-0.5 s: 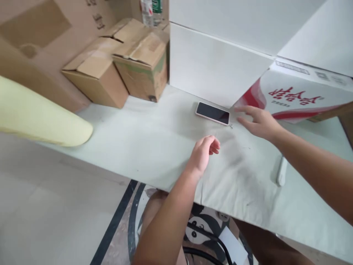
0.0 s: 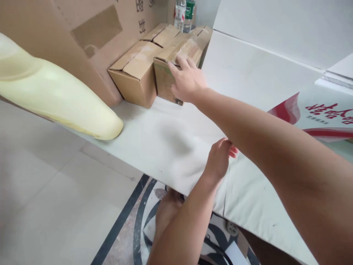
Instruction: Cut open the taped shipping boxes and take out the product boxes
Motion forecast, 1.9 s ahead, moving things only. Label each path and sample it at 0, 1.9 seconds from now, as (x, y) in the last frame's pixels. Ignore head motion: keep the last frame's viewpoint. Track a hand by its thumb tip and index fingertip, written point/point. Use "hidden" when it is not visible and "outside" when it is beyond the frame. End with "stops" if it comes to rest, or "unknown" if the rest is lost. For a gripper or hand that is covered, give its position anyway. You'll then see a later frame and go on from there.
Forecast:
taped brown coconut carton with green print: (176, 69) (280, 222)
left hand: (232, 140)/(236, 152) (286, 191)/(282, 157)
right hand: (175, 87)/(165, 64) (321, 204)/(328, 205)

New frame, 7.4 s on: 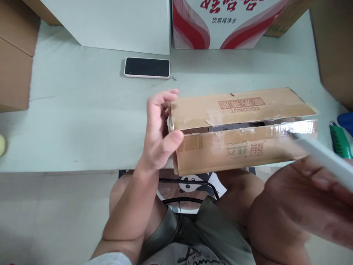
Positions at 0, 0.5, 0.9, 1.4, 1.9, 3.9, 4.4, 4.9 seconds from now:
taped brown coconut carton with green print: (242, 131) (241, 132) (239, 130) (247, 129) (249, 129) (248, 174) (243, 164) (255, 161)
left hand: (179, 143)/(173, 104) (173, 126)/(174, 125) (182, 122)/(177, 110) (176, 149)/(171, 143) (176, 150)/(165, 140) unknown

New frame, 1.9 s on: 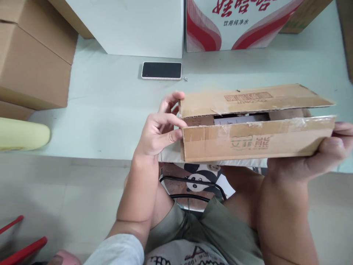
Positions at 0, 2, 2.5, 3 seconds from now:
taped brown coconut carton with green print: (255, 124) (250, 163) (247, 157) (258, 151)
right hand: (334, 141)/(321, 140) (344, 242)/(286, 190) unknown

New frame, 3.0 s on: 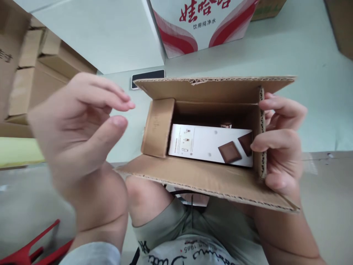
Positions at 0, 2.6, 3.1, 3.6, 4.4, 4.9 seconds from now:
taped brown coconut carton with green print: (207, 140) (203, 130) (203, 130) (203, 130) (212, 122) outside
white Super Meal product box: (212, 145) hidden (268, 25) (233, 3) stops
left hand: (177, 113)/(181, 121) outside/(128, 12) (143, 102)/(150, 106) (137, 102)/(142, 104) (141, 111)/(147, 115) (147, 106)/(152, 112)
right hand: (267, 179)/(243, 149) outside (302, 14)/(303, 15) (278, 33)/(272, 36) (305, 146)/(303, 137) outside

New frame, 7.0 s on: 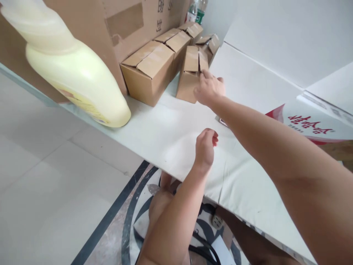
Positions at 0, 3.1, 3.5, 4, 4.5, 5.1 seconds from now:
white utility knife: hidden (314, 218) (316, 215) (351, 241) (315, 204) (307, 200)
small plain brown shipping box: (192, 74) (283, 188) (283, 187) (283, 189) (289, 191) (319, 200)
left hand: (212, 132)/(216, 139) (276, 157)/(268, 151) (277, 156)/(268, 151) (280, 157)/(267, 150) (273, 151)/(269, 159) (285, 160)/(280, 157)
right hand: (196, 89)/(195, 79) (321, 224)/(324, 226) (323, 221)/(329, 225) outside (301, 201)/(306, 198) (326, 236)/(315, 217)

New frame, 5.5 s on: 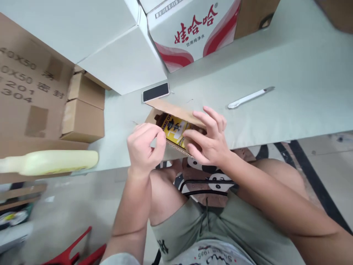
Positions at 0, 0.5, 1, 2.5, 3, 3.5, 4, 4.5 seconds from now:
small plain brown shipping box: (175, 129) (176, 130) (171, 129) (173, 127) (186, 123) (175, 95) stops
yellow COME ON product box: (175, 129) (175, 129) hidden (181, 129) (166, 96) hidden (211, 192) (182, 9)
right hand: (189, 144)/(184, 136) (191, 145)/(187, 139) (193, 145)/(186, 138) (192, 143)/(186, 135) (194, 137)/(183, 122) (220, 183)/(195, 132) (236, 260)/(217, 163) (200, 1)/(192, 16)

